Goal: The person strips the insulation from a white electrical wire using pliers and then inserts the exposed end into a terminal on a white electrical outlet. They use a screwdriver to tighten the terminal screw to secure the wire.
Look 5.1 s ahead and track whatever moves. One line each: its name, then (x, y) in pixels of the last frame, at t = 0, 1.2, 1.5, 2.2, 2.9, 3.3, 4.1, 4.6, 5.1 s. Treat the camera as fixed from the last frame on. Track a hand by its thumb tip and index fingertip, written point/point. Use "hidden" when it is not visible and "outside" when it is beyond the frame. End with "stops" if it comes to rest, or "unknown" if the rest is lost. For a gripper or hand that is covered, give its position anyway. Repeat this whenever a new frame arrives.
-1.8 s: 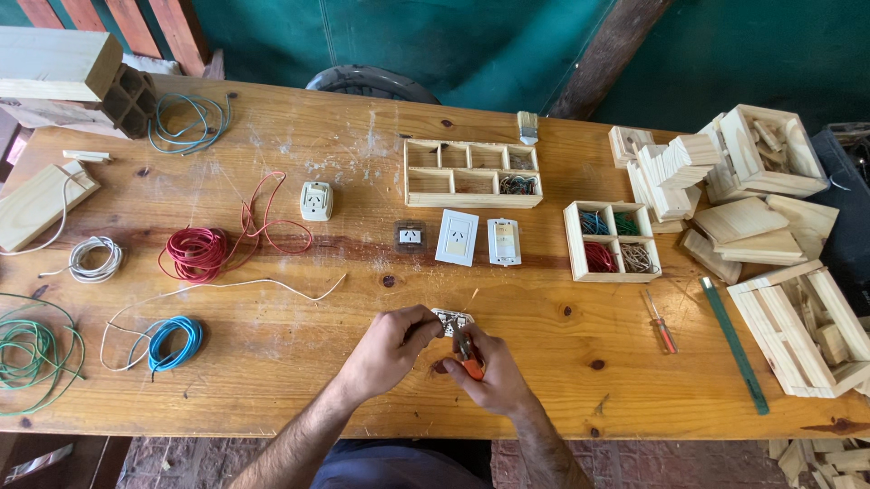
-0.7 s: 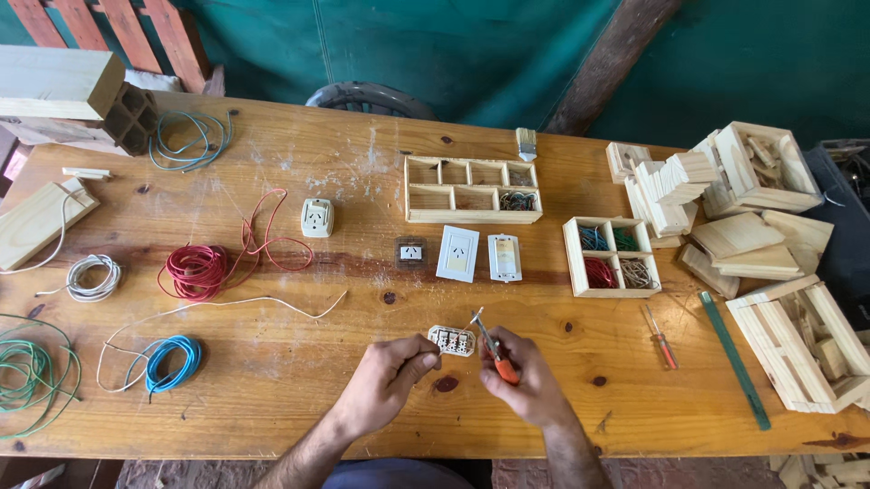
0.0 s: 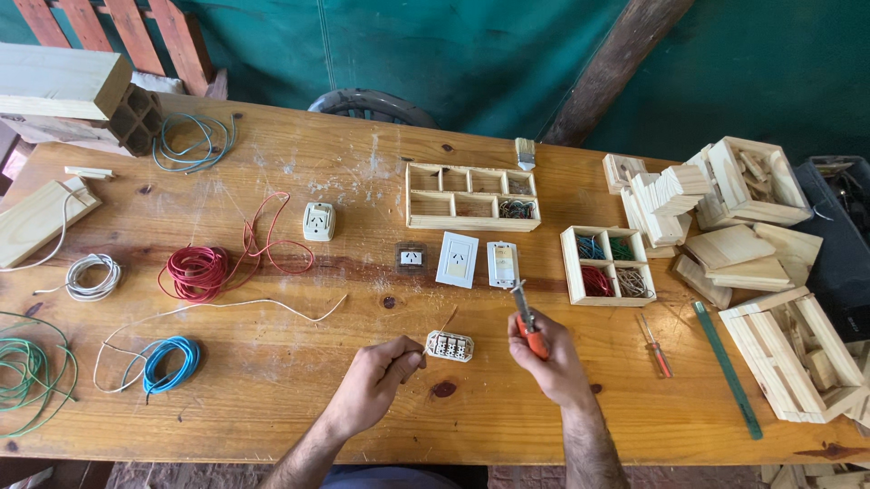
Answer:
orange-handled pliers: (530, 327) (524, 227) (543, 247) (514, 348) (534, 349) stops
short white wire: (435, 337) (426, 317) (419, 327) (450, 323) (449, 340) (452, 341) (451, 346) stops
left hand: (419, 356)/(422, 368) (423, 341)/(429, 344) (417, 342)/(421, 342) (448, 331)/(447, 329) (436, 347)/(437, 337) (440, 352)/(438, 347) stops
right hand: (511, 344)/(514, 342) (516, 240)/(522, 242) (532, 264)/(536, 262) (498, 344)/(525, 327) (464, 342)/(462, 339) (458, 355)/(458, 350) (464, 352)/(464, 350) stops

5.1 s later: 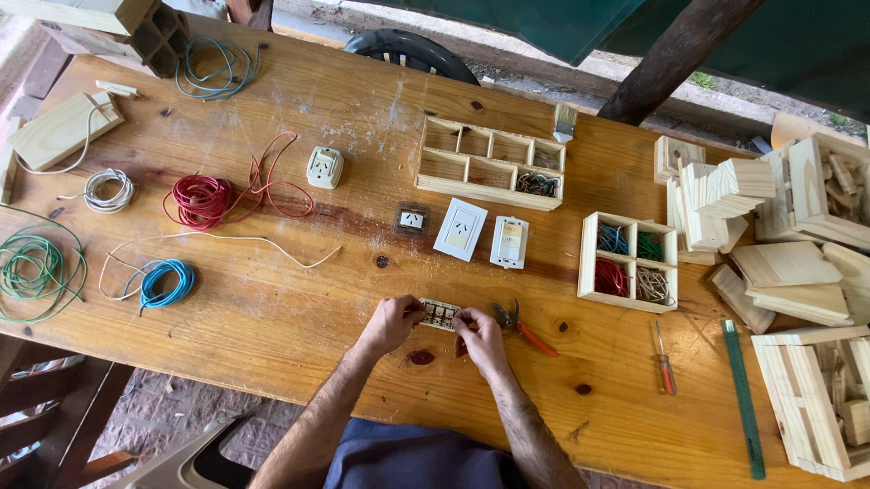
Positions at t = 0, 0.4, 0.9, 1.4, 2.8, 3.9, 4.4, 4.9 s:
right hand: (454, 319)/(451, 324) (455, 319)/(452, 323) (456, 320)/(452, 323) (457, 322)/(451, 322) (457, 318)/(456, 316) (462, 322)/(468, 298) (442, 321)/(445, 323) (444, 319)/(447, 318)

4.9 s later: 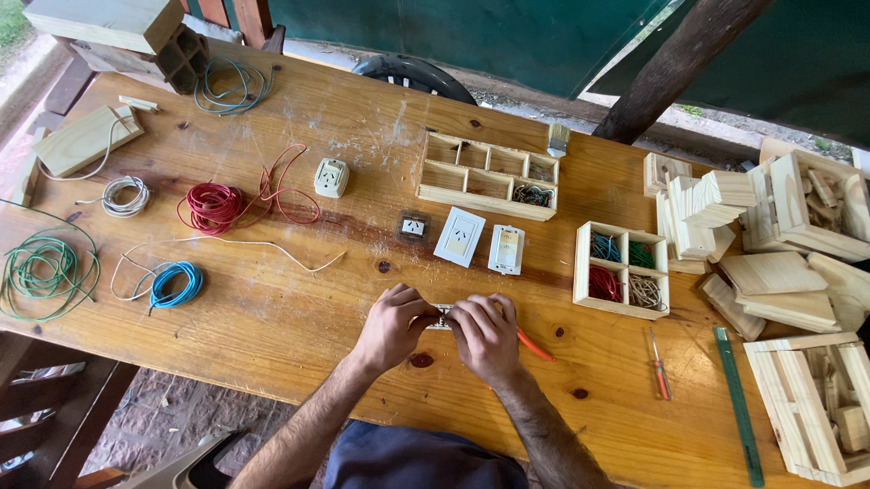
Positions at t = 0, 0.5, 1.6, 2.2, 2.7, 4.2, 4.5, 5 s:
left hand: (436, 318)/(435, 318) (435, 323)/(432, 320) (424, 319)/(417, 321) (423, 321)/(414, 320) (431, 333)/(418, 335) (425, 324)/(424, 320) (431, 319)/(424, 319) (444, 312)/(439, 311)
right hand: (446, 316)/(449, 315) (439, 318)/(446, 318) (433, 317)/(438, 316) (435, 318)/(442, 319) (440, 329)/(447, 330) (445, 320)/(451, 319) (453, 315)/(458, 313) (463, 307)/(469, 307)

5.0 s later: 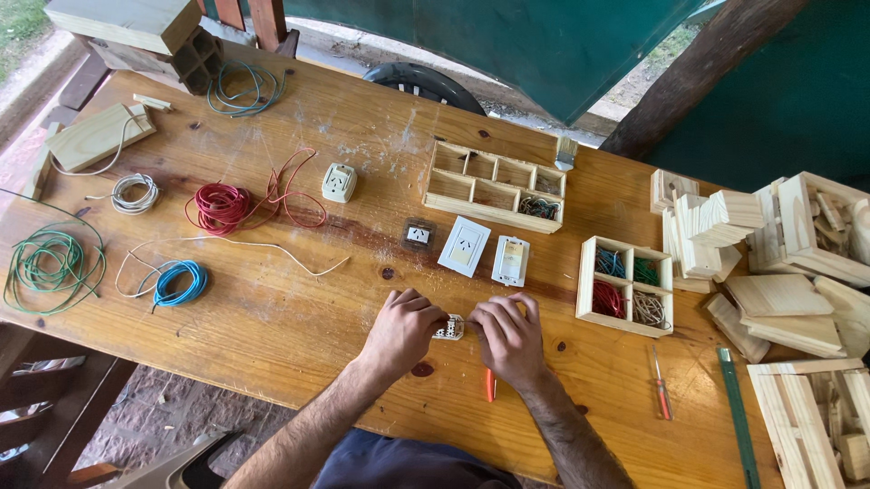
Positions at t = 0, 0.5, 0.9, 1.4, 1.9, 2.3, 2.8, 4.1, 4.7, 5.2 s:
white triple outlet module: (446, 327) (446, 327) (446, 327) (446, 327) (446, 327) (446, 327) (446, 327) (441, 324) (469, 318) (457, 321)
short white wire: (458, 321) (453, 318) (453, 317) (449, 316) (445, 316) (443, 315) (446, 315) (407, 302) (409, 298) (401, 298)
left hand: (446, 322)/(442, 321) (438, 320)/(431, 319) (437, 321)/(434, 318) (436, 320)/(427, 317) (426, 325)/(422, 323) (429, 322)/(417, 319) (430, 317)/(423, 316) (402, 314)/(397, 313) (405, 310)/(401, 311) (396, 313)/(393, 314)
right hand: (466, 318)/(472, 318) (465, 314)/(471, 316) (464, 314)/(470, 314) (465, 311)/(471, 312) (458, 313)/(464, 314) (459, 309)/(466, 311) (461, 311)/(468, 312) (444, 325)/(445, 314) (479, 314)/(465, 312) (472, 312)/(467, 298)

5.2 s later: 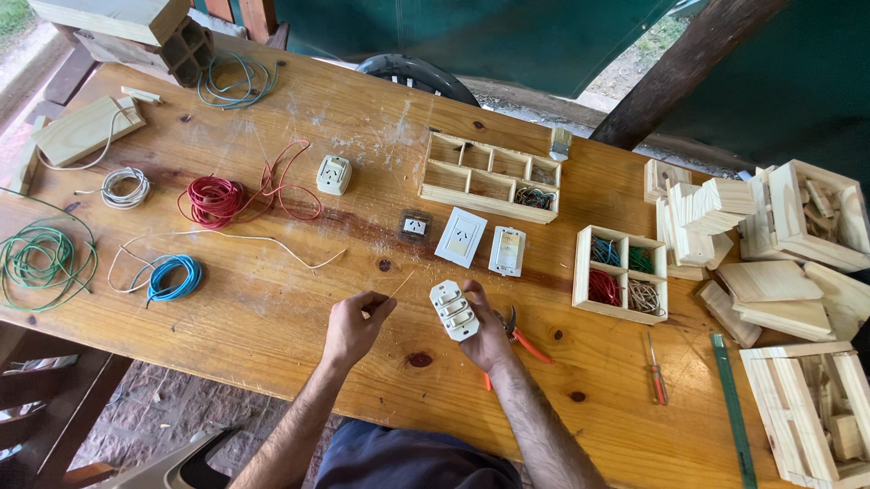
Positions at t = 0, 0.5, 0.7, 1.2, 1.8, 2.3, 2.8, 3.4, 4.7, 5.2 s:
white triple outlet module: (454, 310) (437, 298) (434, 287) (467, 283) (468, 287) (483, 285) (476, 283) stops
short white wire: (398, 288) (410, 280) (413, 268) (403, 275) (409, 295) (444, 316) (448, 324) (458, 336) stops
left hand: (393, 303)/(390, 304) (406, 295)/(407, 288) (411, 283)/(414, 276) (402, 288)/(405, 285) (415, 305)/(411, 299) (443, 325)/(445, 320) (453, 326)/(453, 325) (464, 339)/(464, 338) (461, 340)/(459, 339) (461, 342)/(456, 339)
right hand: (469, 301)/(464, 287) (453, 314)/(447, 281) (441, 302)/(441, 279) (483, 288)/(455, 264) (481, 285)/(463, 265) (497, 285)/(468, 252) (488, 273)/(469, 259) stops

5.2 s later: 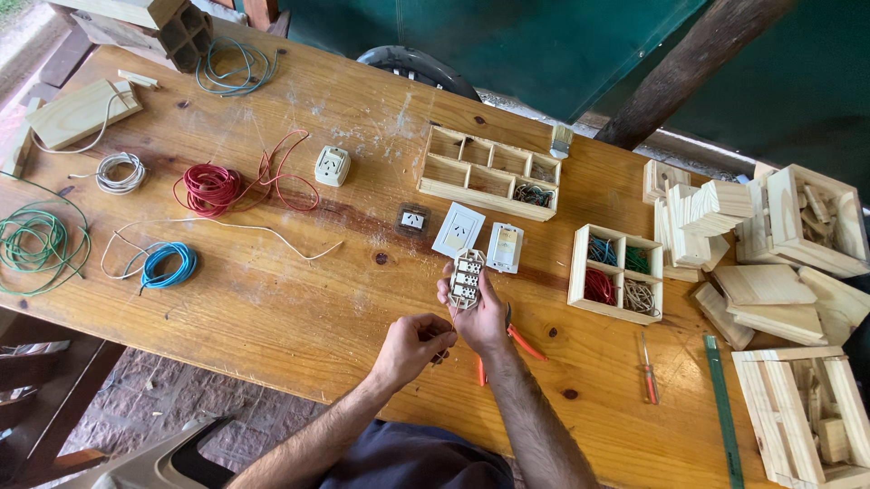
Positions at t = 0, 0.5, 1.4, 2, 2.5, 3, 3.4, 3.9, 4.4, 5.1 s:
white triple outlet module: (466, 278) (461, 283) (453, 286) (454, 286) (449, 284) (446, 287) (448, 284) (448, 286) (453, 288) (457, 293)
short white wire: (453, 329) (454, 325) (447, 319) (450, 316) (447, 314) (442, 310) (443, 307) (443, 308) (447, 309) (453, 313)
left hand: (456, 337)/(452, 334) (459, 333)/(451, 329) (456, 316)/(426, 321) (460, 318)/(431, 313) (454, 326)/(445, 325) (440, 321)/(425, 302) (443, 320)/(436, 275) (440, 317)/(442, 275) (442, 324)/(445, 281) (458, 328)/(450, 283)
right hand: (482, 271)/(463, 253) (477, 276)/(459, 254) (470, 281)/(443, 268) (470, 279)/(449, 266) (469, 277)/(452, 259) (464, 283)/(466, 263) (463, 279)/(457, 259) (467, 277)/(454, 262) (464, 281)/(450, 274) (464, 289)/(456, 283)

